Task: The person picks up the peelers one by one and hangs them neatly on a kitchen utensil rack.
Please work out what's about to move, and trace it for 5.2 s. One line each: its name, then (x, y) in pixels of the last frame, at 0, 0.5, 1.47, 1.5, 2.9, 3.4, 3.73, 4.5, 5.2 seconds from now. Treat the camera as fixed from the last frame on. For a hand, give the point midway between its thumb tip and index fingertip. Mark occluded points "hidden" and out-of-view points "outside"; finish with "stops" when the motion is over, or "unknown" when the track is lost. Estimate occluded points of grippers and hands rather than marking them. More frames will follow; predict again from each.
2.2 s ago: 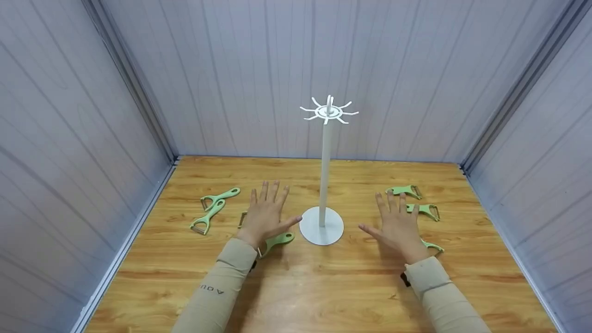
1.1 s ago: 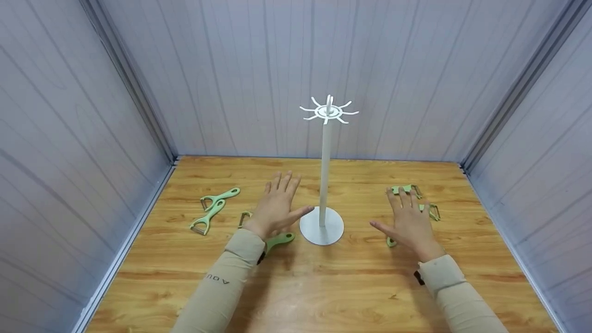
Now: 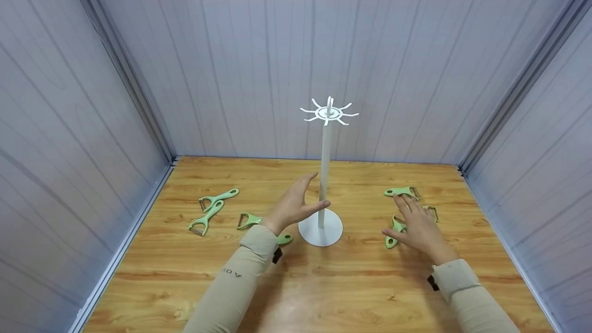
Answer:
light green Y-shaped peeler: (420, 238) (420, 238) (420, 238) (420, 238) (417, 234) (421, 229) (418, 225) (408, 217) (395, 209)
right hand: (386, 211) (394, 219) (405, 227) (405, 227) (417, 243) (422, 238) (418, 234) (410, 224) (403, 217)

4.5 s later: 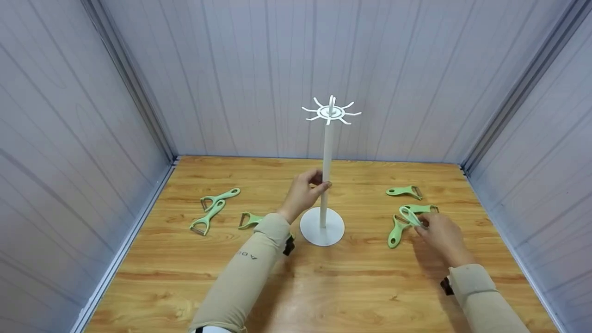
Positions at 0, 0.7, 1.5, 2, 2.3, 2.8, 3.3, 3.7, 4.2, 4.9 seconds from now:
light green Y-shaped peeler: (414, 220) (406, 212) (402, 204) (399, 200) (396, 198) (391, 195) (387, 189) (383, 185) (379, 181) (368, 176)
right hand: (412, 224) (405, 216) (400, 208) (397, 205) (393, 202) (387, 200) (383, 192) (379, 188) (373, 184) (362, 179)

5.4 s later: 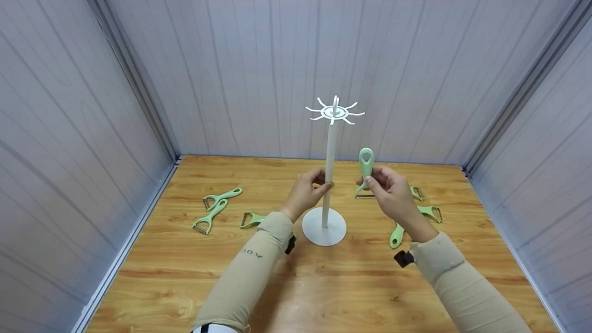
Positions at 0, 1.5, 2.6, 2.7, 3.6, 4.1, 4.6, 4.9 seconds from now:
light green Y-shaped peeler: (366, 171) (347, 154) (332, 148) stops
right hand: (360, 174) (341, 158) (326, 150) (328, 149) (340, 150) (355, 157) (368, 164) (375, 167)

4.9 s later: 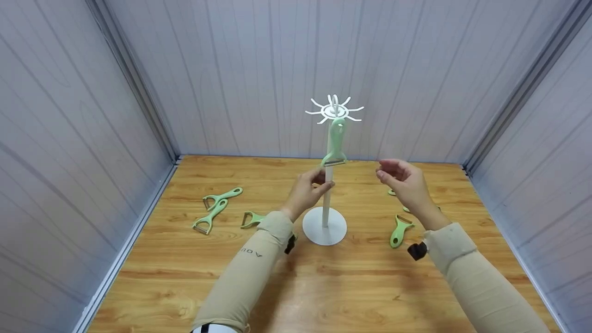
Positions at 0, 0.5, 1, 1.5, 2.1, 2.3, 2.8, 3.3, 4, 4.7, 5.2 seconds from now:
light green Y-shaped peeler: (400, 231) (400, 231) (400, 231) (400, 231) (400, 231) (400, 231) (400, 231) (402, 232) (397, 236) (391, 229) (388, 224)
right hand: (375, 167) (383, 178) (391, 188) (393, 197) (396, 205) (397, 207) (398, 217) (396, 223) (389, 233) (384, 230) (380, 223)

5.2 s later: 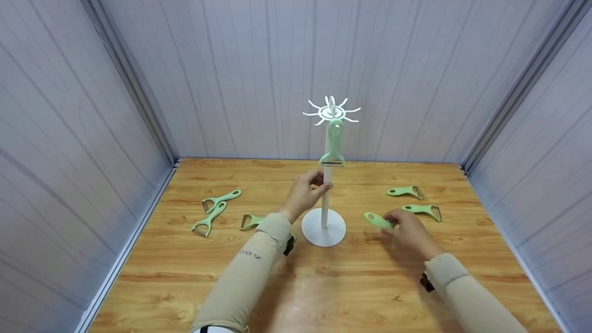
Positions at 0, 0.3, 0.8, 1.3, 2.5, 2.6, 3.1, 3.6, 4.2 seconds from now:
light green Y-shaped peeler: (383, 223) (381, 219) (379, 213) (377, 206) (372, 192) (371, 190) (369, 181) (369, 171) (371, 159)
right hand: (379, 224) (376, 220) (373, 214) (372, 206) (366, 193) (365, 191) (364, 183) (363, 175) (364, 164)

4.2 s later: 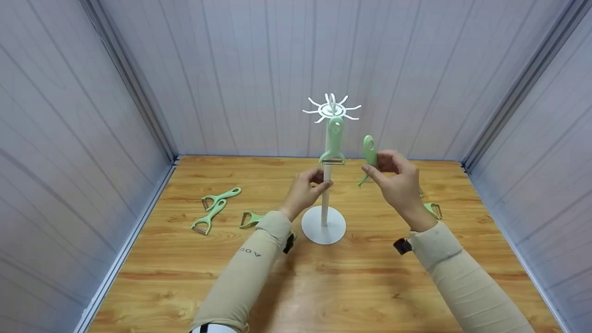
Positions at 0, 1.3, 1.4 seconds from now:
light green Y-shaped peeler: (371, 157) (359, 136) (357, 136)
right hand: (364, 162) (353, 138) (351, 139)

